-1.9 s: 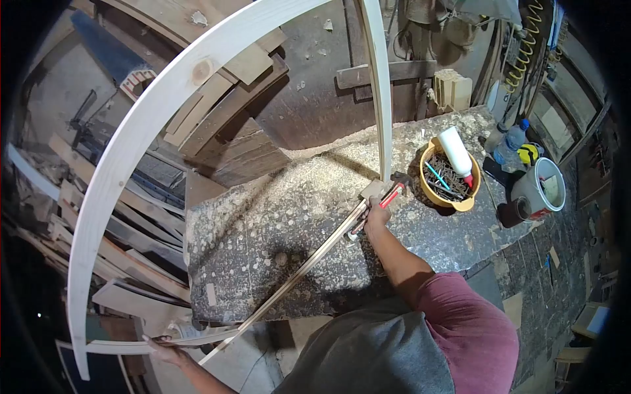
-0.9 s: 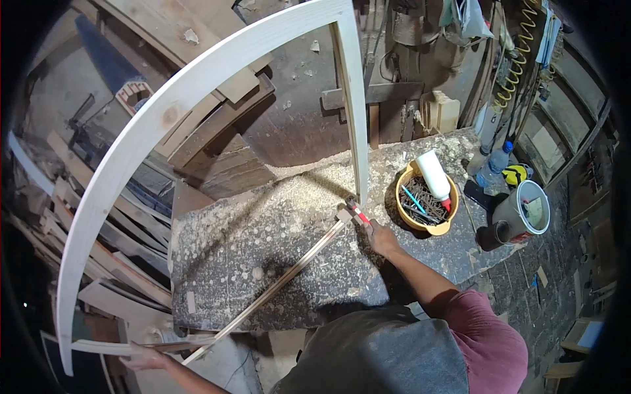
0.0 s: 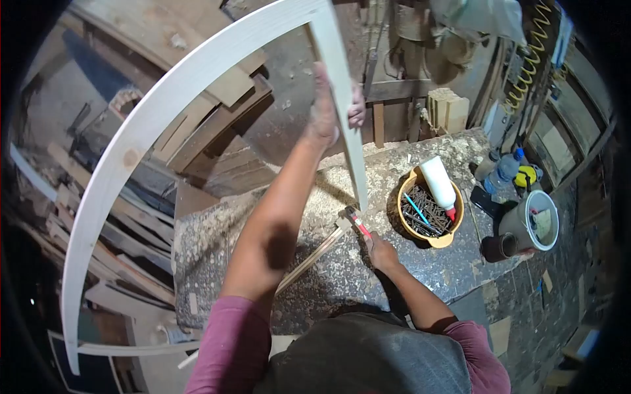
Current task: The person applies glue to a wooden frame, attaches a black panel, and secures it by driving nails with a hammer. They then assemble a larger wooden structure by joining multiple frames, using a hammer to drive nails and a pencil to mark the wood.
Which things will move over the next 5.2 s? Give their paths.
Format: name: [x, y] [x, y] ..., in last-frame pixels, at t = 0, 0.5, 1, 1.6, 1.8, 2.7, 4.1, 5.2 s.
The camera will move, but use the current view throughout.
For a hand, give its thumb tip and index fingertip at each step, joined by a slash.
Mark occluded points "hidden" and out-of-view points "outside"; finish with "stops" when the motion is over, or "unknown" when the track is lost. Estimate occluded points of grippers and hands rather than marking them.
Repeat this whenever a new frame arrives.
large pale wooden frame: [143, 133] [129, 145] [124, 145] [121, 144] [125, 154] [122, 152] [163, 112] [187, 88]
red-handled claw hammer: [363, 230] [361, 232] [370, 236] [371, 255] [371, 272] [422, 273] [398, 292] [398, 292]
long grooved wooden rail: [291, 277] [320, 256] [320, 256] [320, 256] [320, 256] [320, 256] [232, 327] [280, 292]
left hand: [309, 67]/[351, 103] [309, 66]/[358, 106] [308, 66]/[358, 107] [316, 61]/[369, 107] [327, 66]/[377, 111] [329, 66]/[377, 113] [340, 80]/[384, 113] [124, 334]/[128, 338]
right hand: [367, 238]/[373, 240] [370, 237]/[376, 239] [377, 241]/[379, 237] [380, 260]/[388, 258] [380, 276]/[388, 270] [417, 268]/[422, 261] [375, 217]/[389, 197] [401, 254]/[404, 246]

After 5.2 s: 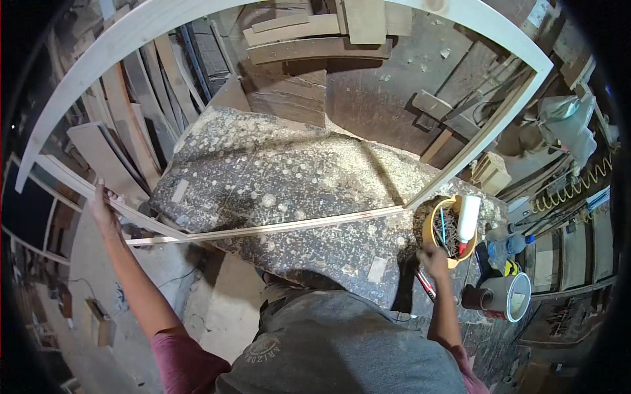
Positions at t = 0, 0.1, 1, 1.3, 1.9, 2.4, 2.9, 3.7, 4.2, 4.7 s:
large pale wooden frame: [365, 3] [407, 3] [136, 37] [97, 43] [101, 45] [107, 42] [94, 30] [154, 70] [129, 70] [188, 29]
red-handled claw hammer: [425, 283] [419, 271] [241, 235] [176, 228] [173, 213] [185, 212] [197, 218] [301, 254] stops
long grooved wooden rail: [276, 228] [274, 228] [230, 233] [209, 226] [271, 222] [271, 222] [271, 222] [271, 222] [271, 222] [262, 217]
left hand: [100, 178]/[101, 185] [100, 180]/[101, 187] [98, 201]/[114, 198] [92, 179]/[113, 182] [98, 168]/[116, 176] [98, 162]/[121, 168] [89, 154]/[108, 154] [112, 158]/[132, 163] [53, 145]/[42, 144] [123, 79]/[112, 54]
right hand: [422, 252]/[426, 247] [418, 274]/[422, 266] [278, 242]/[278, 234] [200, 234]/[204, 227] [189, 219]/[192, 214] [194, 220]/[195, 214] [199, 222]/[206, 220] [297, 262]/[307, 256] [297, 260]/[307, 254] [300, 219]/[303, 206]

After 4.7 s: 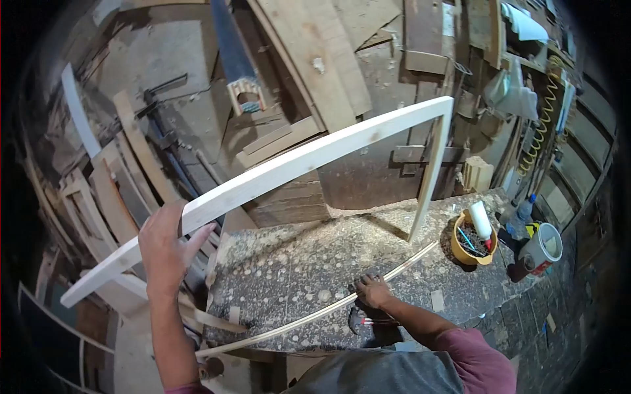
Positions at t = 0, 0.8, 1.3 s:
large pale wooden frame: [261, 177] [185, 193] [138, 241]
long grooved wooden rail: [328, 309] [317, 310] [312, 303]
left hand: [206, 230]/[186, 206] [149, 220]/[153, 187] [139, 269]/[102, 245]

